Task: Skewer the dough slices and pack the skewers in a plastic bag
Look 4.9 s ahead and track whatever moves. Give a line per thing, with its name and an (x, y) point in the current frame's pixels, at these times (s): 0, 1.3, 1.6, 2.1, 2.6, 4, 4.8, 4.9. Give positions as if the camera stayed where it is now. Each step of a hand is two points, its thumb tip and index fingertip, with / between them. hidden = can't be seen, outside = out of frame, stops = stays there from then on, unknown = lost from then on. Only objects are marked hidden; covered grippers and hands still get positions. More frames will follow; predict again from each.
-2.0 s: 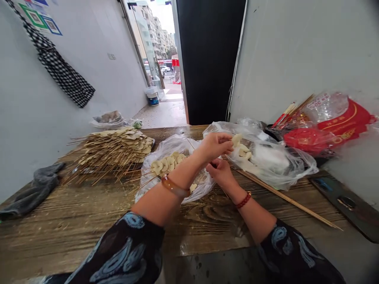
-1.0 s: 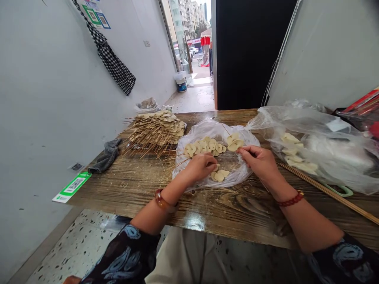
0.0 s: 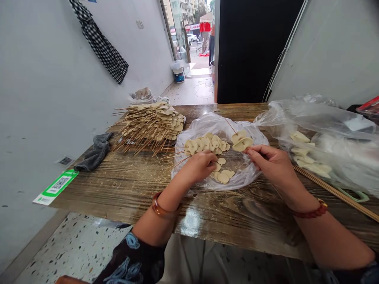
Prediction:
bamboo skewer with dough slices: (242, 141) (224, 163) stops
small round dough slice: (221, 161) (193, 138) (193, 140) (190, 139) (193, 140) (193, 143) (197, 143) (198, 144)
left hand: (214, 166)/(218, 164) (198, 141)/(194, 136) (199, 143)/(196, 138) (196, 140)/(191, 140) (200, 141)/(195, 142) (198, 142)/(195, 142) (202, 145)/(198, 140) (204, 146)/(199, 139)
right hand: (248, 151)/(244, 153) (234, 170)/(232, 174) (234, 169)/(232, 173) (235, 171)/(232, 176) (234, 170)/(231, 174) (232, 170)/(229, 174) stops

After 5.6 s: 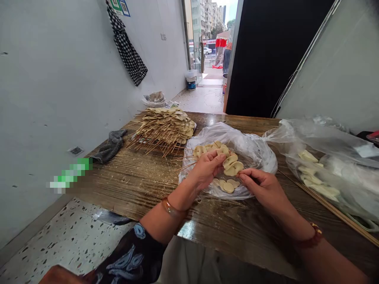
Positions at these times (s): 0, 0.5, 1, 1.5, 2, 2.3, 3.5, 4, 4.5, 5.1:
bamboo skewer with dough slices: (233, 166) (232, 163) (235, 165) (249, 155) (248, 155) (243, 161) (246, 158) (234, 173) stops
small round dough slice: (224, 152) (224, 151) (228, 151) (242, 141) (240, 142) (233, 147) (236, 144) hidden hidden hidden
pale dough slice: hidden hidden hidden hidden (228, 169) (221, 155) (222, 156) (202, 144) (203, 143) (205, 144)
left hand: (227, 154)/(230, 154) (229, 153)/(229, 152) (233, 156)/(234, 155) (233, 188)/(234, 184) (232, 173)/(227, 169) (225, 156)/(220, 155) (226, 160)/(226, 161) (204, 144)/(201, 144) (204, 144)/(202, 144) (208, 145)/(204, 145)
right hand: (240, 175)/(236, 179) (241, 174)/(237, 178) (242, 173)/(240, 179) (255, 165)/(252, 170) (254, 166)/(251, 171) (250, 169)/(247, 174) (252, 168)/(249, 172) (242, 180)/(241, 187) stops

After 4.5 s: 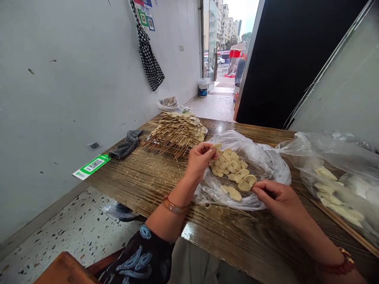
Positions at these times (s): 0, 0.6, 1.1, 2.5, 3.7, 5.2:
bamboo skewer with dough slices: (245, 181) (245, 179) (245, 181) (243, 178) (239, 172) (239, 172)
pale dough slice: (217, 148) (219, 150) (217, 149) (225, 154) (234, 165) (229, 154)
left hand: (218, 149)/(215, 149) (222, 150)/(217, 151) (218, 150)/(214, 149) (231, 158)/(225, 149) (243, 168)/(241, 168) (233, 155)/(235, 155)
right hand: (254, 189)/(252, 196) (253, 188)/(250, 194) (252, 188)/(251, 196) (251, 187)/(249, 193) (250, 185)/(246, 189) (249, 185)/(245, 189)

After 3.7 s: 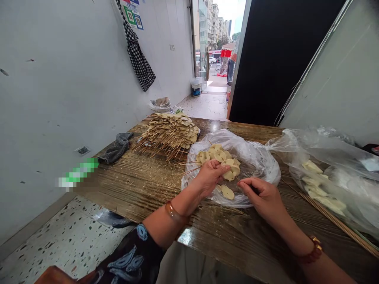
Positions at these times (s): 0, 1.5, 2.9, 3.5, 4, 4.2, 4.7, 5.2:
bamboo skewer with dough slices: (231, 171) (231, 172) (246, 166) (236, 177) (239, 175) (238, 175) (234, 178) (235, 178)
pale dough slice: (225, 165) (220, 154) (234, 145) hidden hidden hidden hidden hidden
oval dough slice: (227, 192) (227, 192) (221, 161) (206, 149) (203, 150) (202, 147) (198, 144) (199, 145)
left hand: (234, 167)/(233, 168) (224, 155)/(227, 155) (224, 162)/(221, 161) (207, 148)/(206, 148) (204, 148)/(203, 147) (203, 146)/(200, 148) (200, 146)/(197, 143) (200, 145)/(197, 146)
right hand: (242, 184)/(238, 188) (241, 184)/(237, 188) (254, 176)/(248, 177) (246, 187)/(243, 191) (248, 186)/(244, 187) (247, 186)/(244, 189) (245, 189)/(241, 191) (245, 189)/(242, 192)

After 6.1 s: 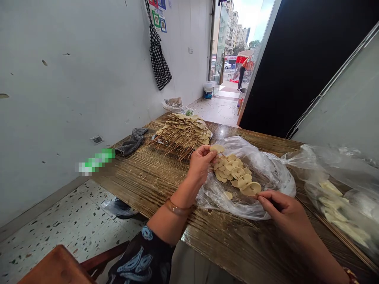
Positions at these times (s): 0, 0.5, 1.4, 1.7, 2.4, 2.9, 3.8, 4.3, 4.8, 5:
bamboo skewer with dough slices: (248, 185) (248, 185) (246, 185) (246, 186) (247, 185) (245, 186) (242, 184) (242, 185) (260, 175) (259, 175)
oval dough slice: (217, 148) (217, 147) (218, 148) (217, 149) (220, 150) (223, 152) (226, 156) (230, 159) (246, 148) (245, 149)
left hand: (219, 152)/(215, 150) (221, 151)/(217, 151) (221, 151)/(217, 151) (219, 150)/(217, 152) (222, 152)/(220, 154) (225, 154)/(222, 157) (230, 156)/(229, 159) (234, 159)/(233, 161) (241, 184)/(241, 185) (232, 195)/(236, 196)
right hand: (260, 198)/(255, 200) (260, 198)/(255, 200) (257, 197)/(253, 201) (257, 198)/(253, 201) (257, 197)/(252, 199) (255, 197)/(251, 200) (252, 197)/(248, 200) (251, 195)/(248, 200) (268, 188)/(262, 189) (267, 188)/(261, 189)

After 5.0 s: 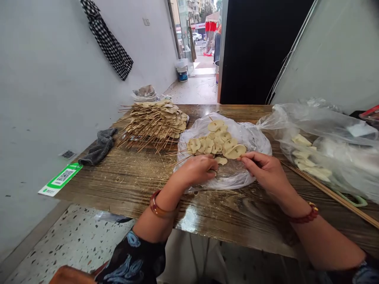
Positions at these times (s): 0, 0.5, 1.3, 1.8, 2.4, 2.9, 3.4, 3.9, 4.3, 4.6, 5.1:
bamboo skewer with dough slices: (234, 149) (236, 148) (223, 162) stops
oval dough slice: (216, 125) (217, 124) (200, 143) stops
small pale dough slice: (214, 171) (212, 155) (189, 134) (190, 134) stops
left hand: (213, 175)/(217, 175) (216, 154)/(211, 154) (187, 134)/(189, 133) (189, 134)/(188, 133) (189, 135)/(187, 132) (189, 135)/(186, 134) (192, 135)/(189, 136) (189, 135)/(187, 135) stops
right hand: (242, 159)/(238, 161) (243, 159)/(239, 161) (234, 171)/(232, 176) stops

